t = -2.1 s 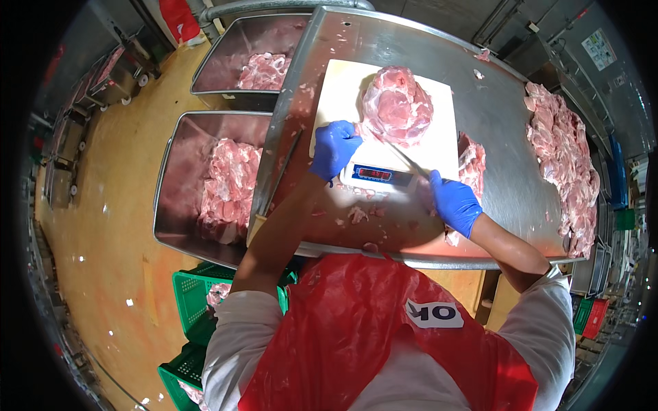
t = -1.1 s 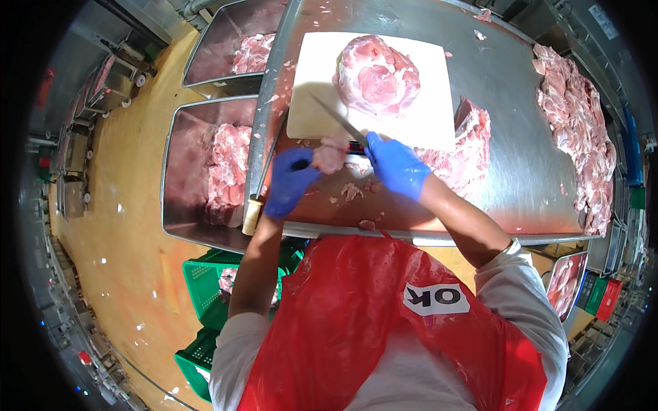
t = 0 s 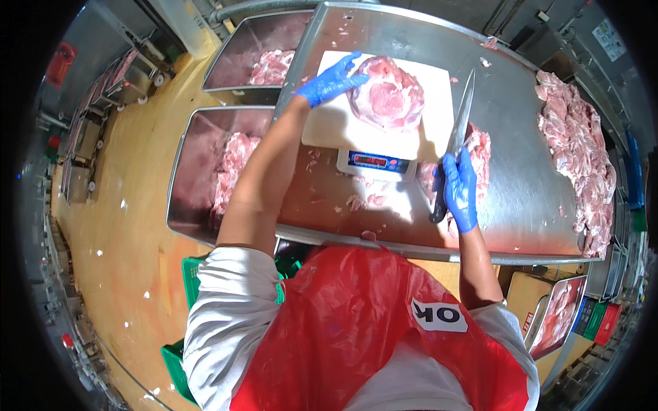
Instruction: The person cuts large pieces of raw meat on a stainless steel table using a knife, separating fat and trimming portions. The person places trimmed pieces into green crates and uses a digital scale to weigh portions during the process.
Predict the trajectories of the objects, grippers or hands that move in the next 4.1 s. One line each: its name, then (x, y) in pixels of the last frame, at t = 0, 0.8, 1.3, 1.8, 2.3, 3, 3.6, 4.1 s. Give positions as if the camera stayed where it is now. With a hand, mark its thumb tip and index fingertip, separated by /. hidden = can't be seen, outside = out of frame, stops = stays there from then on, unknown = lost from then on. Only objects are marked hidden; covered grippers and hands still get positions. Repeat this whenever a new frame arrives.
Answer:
black-handled butcher knife: (454, 146) (417, 125) (402, 123) (375, 144) (344, 126) (375, 124) (396, 188) (363, 157)
large round piece of raw meat: (388, 95) (386, 98) (387, 100) (387, 99) (381, 93) (378, 99) (377, 105) (377, 105)
triangular flap of red meat: hidden hidden hidden hidden hidden (346, 139) (307, 151) (308, 167)
left hand: (366, 77)/(359, 58) (383, 73)/(381, 64) (375, 78)/(374, 70) (372, 71)/(365, 69) (357, 61)/(351, 63) (332, 141)/(340, 131) (291, 151)/(302, 140) (281, 160)/(292, 156)
right hand: (448, 155)/(446, 160) (415, 116)/(413, 117) (399, 118)/(394, 125) (367, 142)/(362, 151) (340, 111)/(342, 116) (368, 133)/(377, 132) (406, 209)/(410, 197) (376, 180)/(381, 169)

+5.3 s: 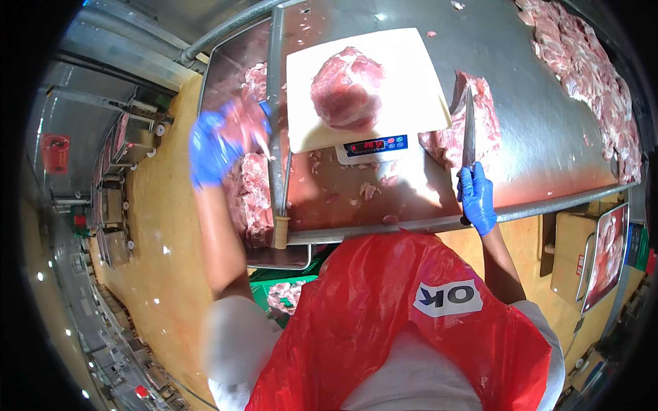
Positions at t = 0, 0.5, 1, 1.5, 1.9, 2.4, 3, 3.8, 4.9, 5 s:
black-handled butcher knife: (469, 154) (465, 135) (408, 111) (370, 67) (394, 90) (390, 95) (392, 122) (362, 44) (346, 62) (344, 61)
large round piece of raw meat: (347, 90) (350, 87) (349, 88) (351, 86) (349, 82) (343, 80) (338, 77) (338, 82) (336, 94) (337, 92)
left hand: (209, 114)/(237, 98) (379, 98)/(358, 66) (353, 105)/(334, 62) (348, 107)/(335, 75) (345, 108)/(332, 74) (341, 108)/(323, 82) (329, 106)/(312, 82) (314, 80)/(298, 71) (321, 102)/(304, 92) (320, 101)/(302, 91)
right hand: (465, 170)/(463, 176) (463, 150)/(460, 156) (414, 121)/(421, 120) (373, 73)/(380, 75) (398, 96)/(407, 96) (372, 100)/(386, 98) (391, 126)/(398, 121) (345, 67)/(369, 48) (350, 66)/(357, 67) (346, 64)/(353, 66)

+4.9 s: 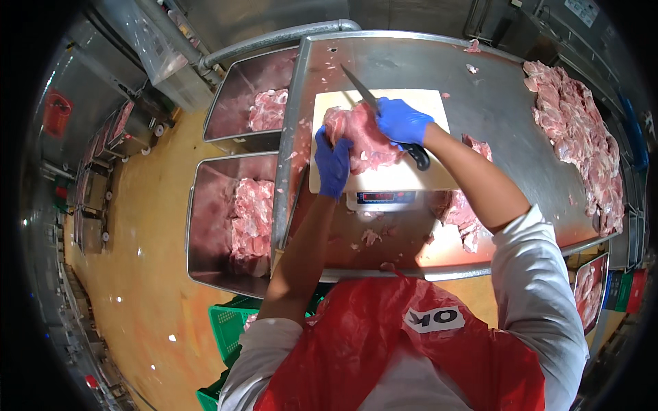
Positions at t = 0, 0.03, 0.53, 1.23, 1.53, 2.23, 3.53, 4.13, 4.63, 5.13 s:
black-handled butcher knife: (378, 110) (377, 109) (381, 98) (385, 96) (381, 123) (404, 102) (226, 153) (437, 174) (546, 232) (535, 292)
large round piece of raw meat: (363, 138) (364, 137) (363, 130) (362, 130) (375, 123) (366, 124) (213, 194) (220, 224) hidden hidden
large elongated slab of raw meat: (463, 203) (463, 203) (463, 203) (463, 203) (463, 203) (463, 203) (463, 203) (463, 203) (463, 203) (460, 183)
left hand: (346, 142)/(330, 129) (346, 141)/(329, 127) (342, 130)/(339, 125) (337, 123)/(320, 115) (337, 115)/(318, 111) (336, 126)/(335, 115) (190, 212)/(183, 212) (221, 240)/(219, 235) (468, 235)/(477, 209) (474, 192)/(461, 161)
right hand: (382, 115)/(387, 117) (380, 112)/(383, 115) (378, 100)/(381, 105) (379, 97)/(382, 102) (382, 130)/(387, 133) (401, 95)/(394, 101) (222, 153)/(226, 157) (441, 168)/(435, 178) (544, 235)/(540, 238) (535, 288)/(531, 291)

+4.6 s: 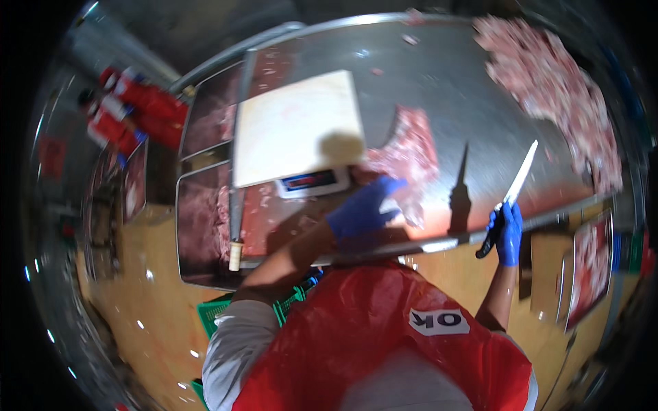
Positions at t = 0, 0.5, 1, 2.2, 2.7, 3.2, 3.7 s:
black-handled butcher knife: (508, 200) (511, 271) (514, 221) (500, 199) (495, 187) (456, 173) (447, 168)
large elongated slab of raw meat: (405, 161) (412, 160) (444, 166) (433, 140) (423, 127) (426, 117) (424, 117)
left hand: (394, 211)/(400, 183) (424, 167)/(407, 137) (451, 166)/(458, 158) (419, 180)/(397, 145) (405, 151)/(397, 125) (425, 163)/(420, 153) (421, 162)/(419, 156)
right hand: (505, 205)/(501, 208) (511, 267)/(506, 270) (512, 217)/(509, 221) (498, 204)/(498, 208) (496, 193)/(497, 194) (462, 180)/(464, 177) (454, 177)/(455, 174)

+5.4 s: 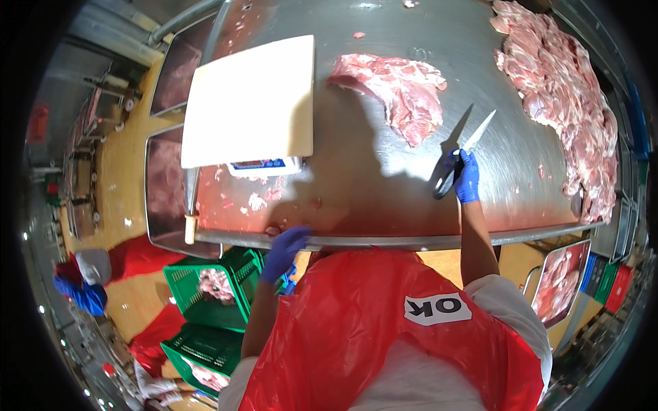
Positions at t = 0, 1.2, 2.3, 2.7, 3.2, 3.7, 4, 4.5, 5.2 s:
black-handled butcher knife: (463, 152) (467, 163) (418, 178) (448, 190) (475, 187) (446, 127) (439, 140) (438, 144) (418, 139)
large elongated slab of raw meat: (399, 90) (418, 159) (430, 171) (418, 177) (418, 177) (418, 174) (413, 176) (401, 175) (396, 175)
ragged strip of raw meat: hidden hidden (413, 115) (381, 129) (166, 32) hidden hidden hidden hidden
left hand: (304, 241)/(305, 236) (408, 146)/(405, 128) (420, 120)/(421, 115) (381, 143)/(387, 124) (141, 64)/(150, 63) (405, 202)/(385, 161) (398, 184)/(383, 142) (383, 171)/(374, 134) (391, 213)/(377, 155)
right hand: (462, 151)/(460, 151) (469, 159)/(464, 153) (410, 175)/(409, 176) (447, 193)/(443, 199) (476, 183)/(471, 189) (448, 125)/(441, 124) (438, 143)/(428, 139) (435, 146)/(427, 145) (418, 145)/(412, 143)

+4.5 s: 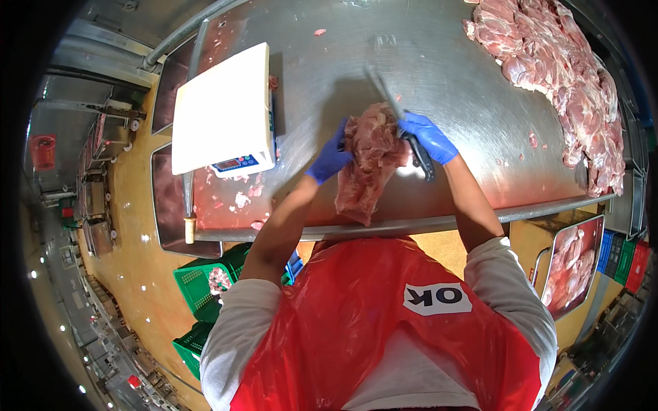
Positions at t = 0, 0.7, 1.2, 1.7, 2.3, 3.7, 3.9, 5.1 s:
black-handled butcher knife: (403, 123) (379, 120) (388, 114) (384, 142) (239, 65) (240, 64) (242, 56) (211, 119)
large elongated slab of raw meat: (370, 159) (363, 160) (352, 151) (358, 173) (234, 134) (207, 122) (210, 119) (204, 110)
left hand: (353, 157)/(343, 123) (363, 198)/(344, 141) (346, 188)/(327, 138) (354, 172)/(345, 141) (236, 124)/(238, 79) (153, 157)/(145, 141) (150, 160)/(140, 143) (198, 147)/(181, 125)
right hand: (399, 125)/(393, 125) (378, 126)/(375, 125) (384, 110)/(380, 114) (381, 143)/(376, 144) (231, 71)/(239, 72) (227, 64)/(235, 69) (231, 56)/(239, 61) (211, 134)/(217, 123)

